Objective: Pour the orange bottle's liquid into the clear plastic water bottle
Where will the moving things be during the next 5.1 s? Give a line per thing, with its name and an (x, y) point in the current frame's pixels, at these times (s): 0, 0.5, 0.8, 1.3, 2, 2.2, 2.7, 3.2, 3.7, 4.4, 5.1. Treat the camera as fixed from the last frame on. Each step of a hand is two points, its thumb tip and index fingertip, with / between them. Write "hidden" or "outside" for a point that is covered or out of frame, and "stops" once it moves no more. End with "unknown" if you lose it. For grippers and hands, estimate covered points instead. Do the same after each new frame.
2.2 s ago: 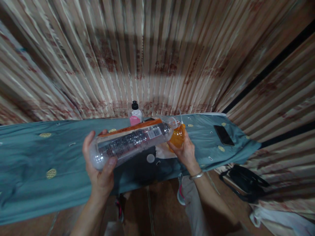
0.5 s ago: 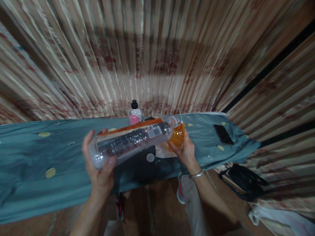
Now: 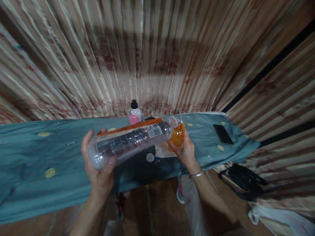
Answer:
clear plastic bottle with orange label: (132, 140) (132, 140) (132, 140) (132, 140) (132, 140) (132, 140) (132, 140) (131, 140) (132, 139) (137, 134) (139, 133)
left hand: (117, 156)/(91, 132) (117, 156)/(91, 132) (117, 157)/(90, 132) (116, 157)/(90, 131) (117, 157)/(91, 132) (117, 157)/(91, 132) (117, 158)/(90, 132) (117, 157)/(90, 131) (117, 155)/(92, 132) (116, 144)/(102, 128) (116, 139)/(113, 130)

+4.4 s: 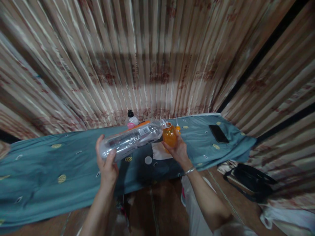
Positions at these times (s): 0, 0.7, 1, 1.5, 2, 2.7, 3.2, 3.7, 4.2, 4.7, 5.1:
clear plastic bottle with orange label: (133, 139) (135, 138) (134, 137) (136, 137) (135, 139) (132, 139) (130, 139) (128, 140) (125, 141) (123, 141) (122, 142)
left hand: (115, 148)/(104, 136) (115, 144)/(114, 137) (113, 144)/(113, 139) (116, 143)/(115, 139) (117, 143)/(113, 136) (117, 148)/(112, 139) (114, 148)/(109, 140) (112, 147)/(109, 141) (107, 147)/(103, 140) (107, 147)/(103, 139) (106, 148)/(100, 140)

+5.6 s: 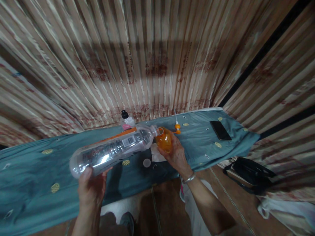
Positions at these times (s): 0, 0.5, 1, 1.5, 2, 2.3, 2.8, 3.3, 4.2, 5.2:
left hand: (96, 161)/(91, 150) (97, 163)/(89, 148) (97, 163)/(94, 156) (95, 164)/(92, 152) (97, 164)/(93, 153) (97, 164)/(94, 152) (99, 165)/(90, 150) (98, 165)/(90, 150) (97, 165)/(91, 150) (98, 167)/(86, 148)

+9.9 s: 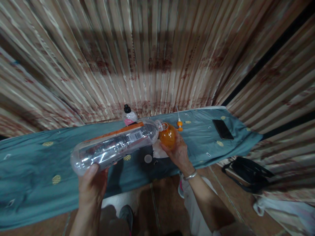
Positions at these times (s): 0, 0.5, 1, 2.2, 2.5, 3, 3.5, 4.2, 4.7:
left hand: (101, 160)/(93, 143) (101, 160)/(93, 144) (101, 161)/(86, 140) (101, 161)/(90, 145) (101, 161)/(91, 145) (101, 162)/(90, 144) (101, 161)/(91, 143) (102, 161)/(86, 140) (102, 161)/(84, 139)

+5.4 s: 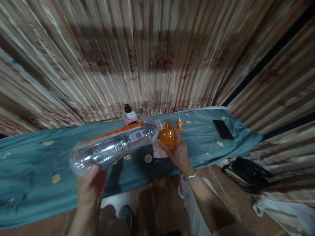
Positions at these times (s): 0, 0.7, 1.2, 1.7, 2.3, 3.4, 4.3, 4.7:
left hand: (102, 160)/(86, 139) (103, 161)/(84, 139) (103, 161)/(81, 137) (103, 161)/(81, 138) (104, 162)/(80, 137) (104, 161)/(80, 136) (105, 161)/(79, 136) (103, 162)/(78, 137)

